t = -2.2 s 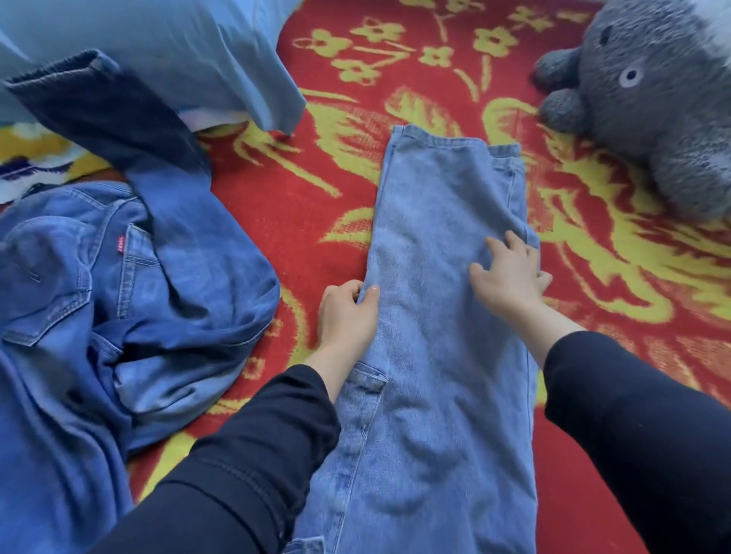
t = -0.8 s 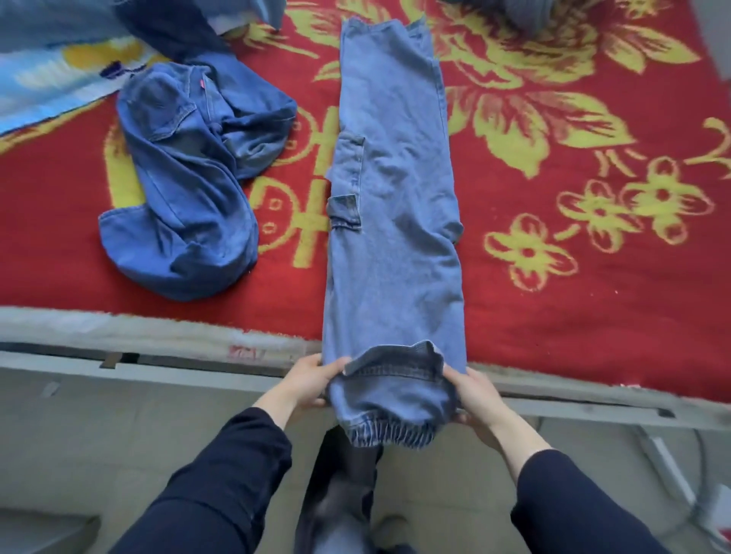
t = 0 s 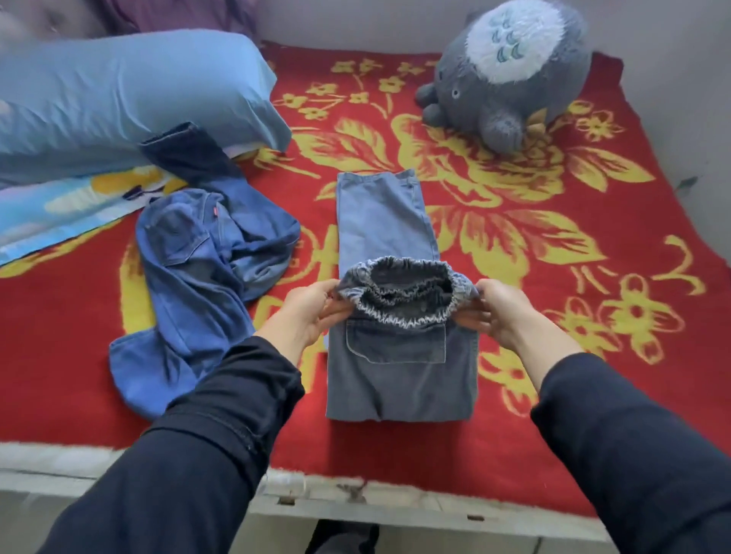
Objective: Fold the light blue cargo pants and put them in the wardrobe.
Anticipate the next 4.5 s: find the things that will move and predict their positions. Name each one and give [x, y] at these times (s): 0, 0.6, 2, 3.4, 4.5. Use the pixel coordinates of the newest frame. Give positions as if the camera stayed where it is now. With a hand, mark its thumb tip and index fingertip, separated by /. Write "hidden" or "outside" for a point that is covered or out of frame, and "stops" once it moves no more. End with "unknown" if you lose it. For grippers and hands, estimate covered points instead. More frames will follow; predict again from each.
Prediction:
light blue cargo pants: [400, 337] [391, 260] [389, 260] [387, 261] [392, 318]
left hand: [340, 286]/[349, 290] [350, 185]/[350, 185] [346, 321]/[330, 316] [363, 322]/[379, 300] [364, 272]/[360, 272]
right hand: [478, 300]/[466, 301] [416, 191]/[420, 196] [438, 326]/[446, 333] [422, 323]/[404, 304] [405, 270]/[420, 270]

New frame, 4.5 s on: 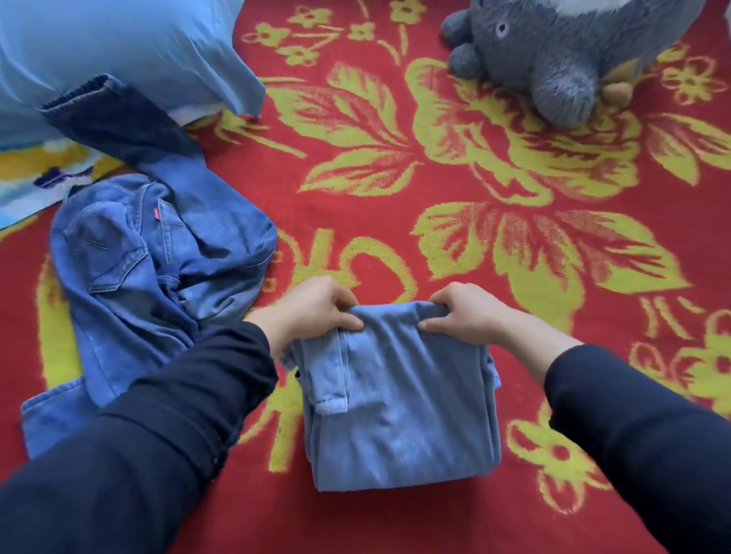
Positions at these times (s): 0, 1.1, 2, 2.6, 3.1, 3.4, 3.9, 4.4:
light blue cargo pants: [400, 397] [399, 452] hidden hidden outside outside outside outside
left hand: [362, 324]/[355, 321] [355, 421]/[352, 394] unknown
right hand: [421, 323]/[442, 324] [417, 410]/[429, 390] unknown

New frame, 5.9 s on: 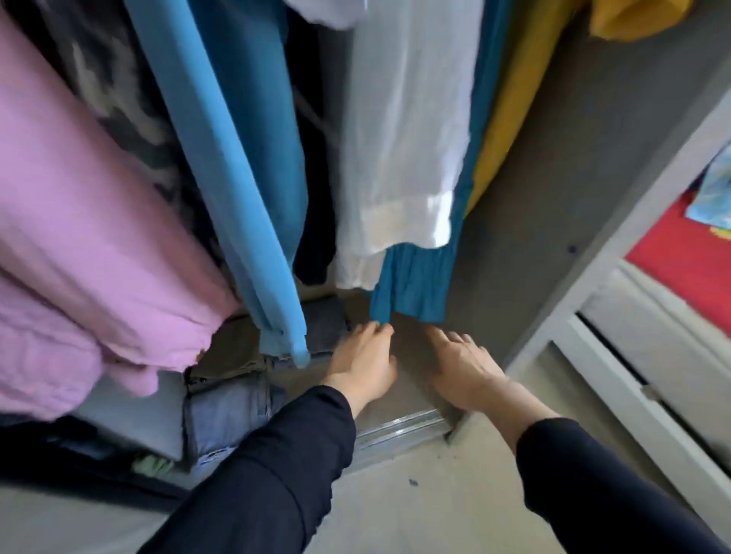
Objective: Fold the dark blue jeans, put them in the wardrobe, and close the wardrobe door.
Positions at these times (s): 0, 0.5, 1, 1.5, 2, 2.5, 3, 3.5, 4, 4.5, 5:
left hand: [388, 350]/[391, 326] outside outside outside outside outside outside outside unknown
right hand: [431, 367]/[429, 320] outside unknown

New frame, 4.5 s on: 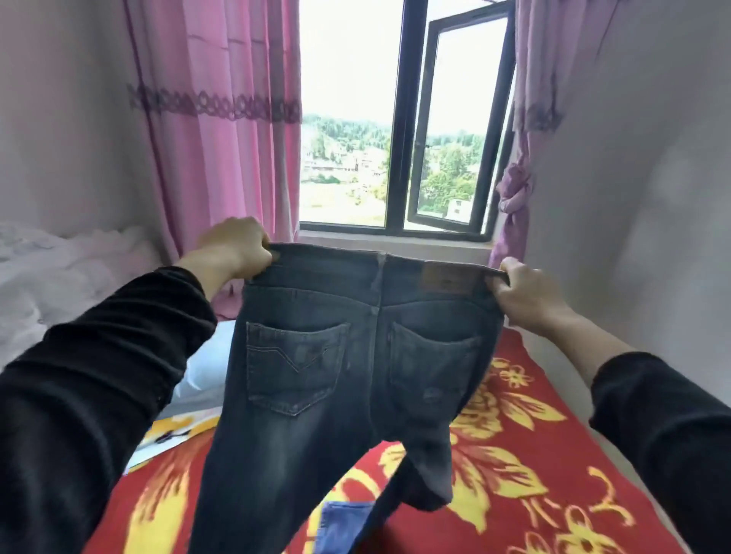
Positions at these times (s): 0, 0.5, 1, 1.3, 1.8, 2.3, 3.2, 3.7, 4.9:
dark blue jeans: [348, 394] [453, 302] [449, 303] [448, 242] [459, 271] outside outside outside [480, 533]
left hand: [275, 254]/[264, 263] [341, 115]/[341, 127] [381, 190]/[382, 190] [385, 139]/[386, 137] [362, 193]/[369, 190] outside outside outside [465, 464]/[460, 460]
right hand: [490, 273]/[499, 285] [613, 156]/[613, 158] [532, 200]/[535, 201] [545, 145]/[547, 150] [565, 185]/[563, 187] outside outside outside [473, 445]/[475, 446]

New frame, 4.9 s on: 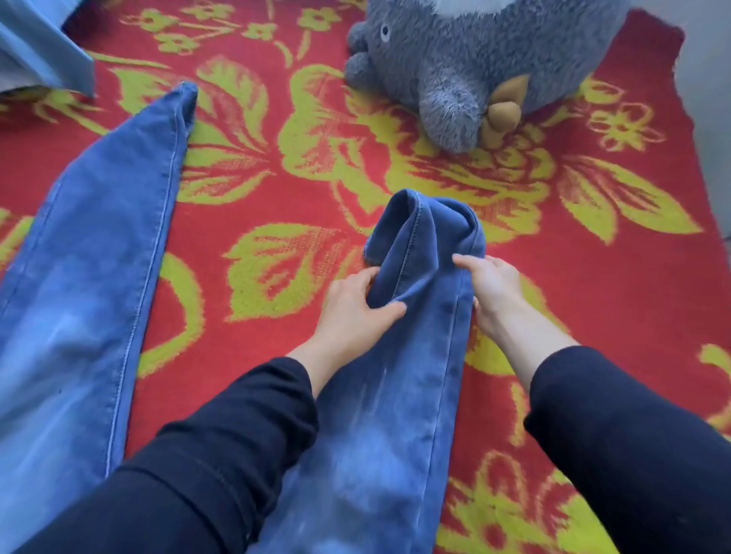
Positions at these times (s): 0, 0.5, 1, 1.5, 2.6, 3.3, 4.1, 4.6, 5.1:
dark blue jeans: [383, 434] [396, 393] [328, 480] [61, 363] [52, 243] [73, 273] [73, 273] [301, 467] [219, 440]
left hand: [403, 303]/[399, 287] [390, 180]/[371, 138] [298, 339]/[297, 293] [48, 251]/[55, 217] [81, 131]/[99, 170] [85, 132]/[68, 114] [412, 401]/[417, 389] [419, 456]/[415, 430] [104, 452]/[69, 449]
right hand: [449, 260]/[456, 259] [489, 185]/[491, 178] [380, 276]/[409, 243] [118, 232]/[168, 202] [102, 103]/[103, 54] [133, 130]/[166, 108] [446, 307]/[449, 268] [437, 302]/[436, 263] [349, 166]/[343, 187]

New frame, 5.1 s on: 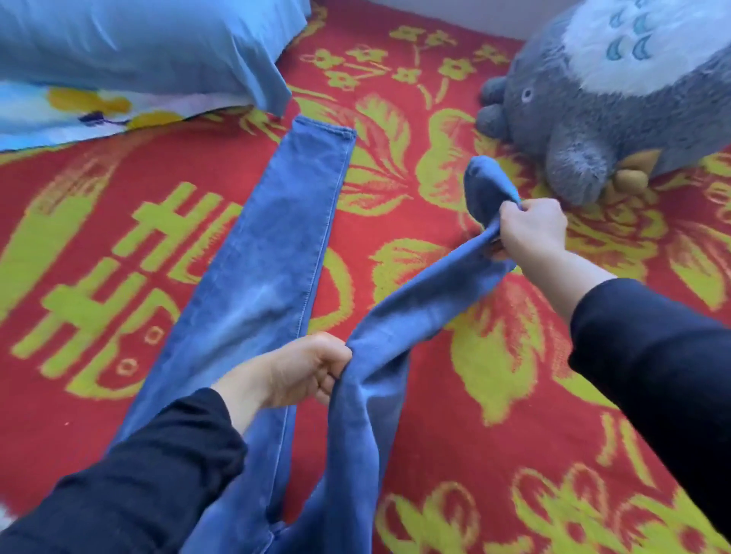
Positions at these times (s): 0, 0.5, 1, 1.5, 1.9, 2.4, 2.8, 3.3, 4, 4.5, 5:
dark blue jeans: [343, 400] [283, 317] [299, 316] [308, 313] [315, 306] [309, 314] [285, 351] [254, 387] [252, 387] [247, 400] [146, 540]
left hand: [342, 376]/[333, 368] [190, 241]/[177, 232] [221, 242]/[226, 249] [259, 230]/[251, 191] [266, 237]/[268, 186] [264, 238]/[261, 188] [228, 316]/[211, 259] [134, 536]/[142, 496] outside outside outside
right hand: [510, 212]/[504, 227] [357, 71]/[354, 93] [300, 195]/[303, 205] [334, 202]/[349, 202] [340, 149]/[354, 152] [318, 186]/[338, 177] [260, 334]/[315, 301] outside/[260, 551] outside outside outside

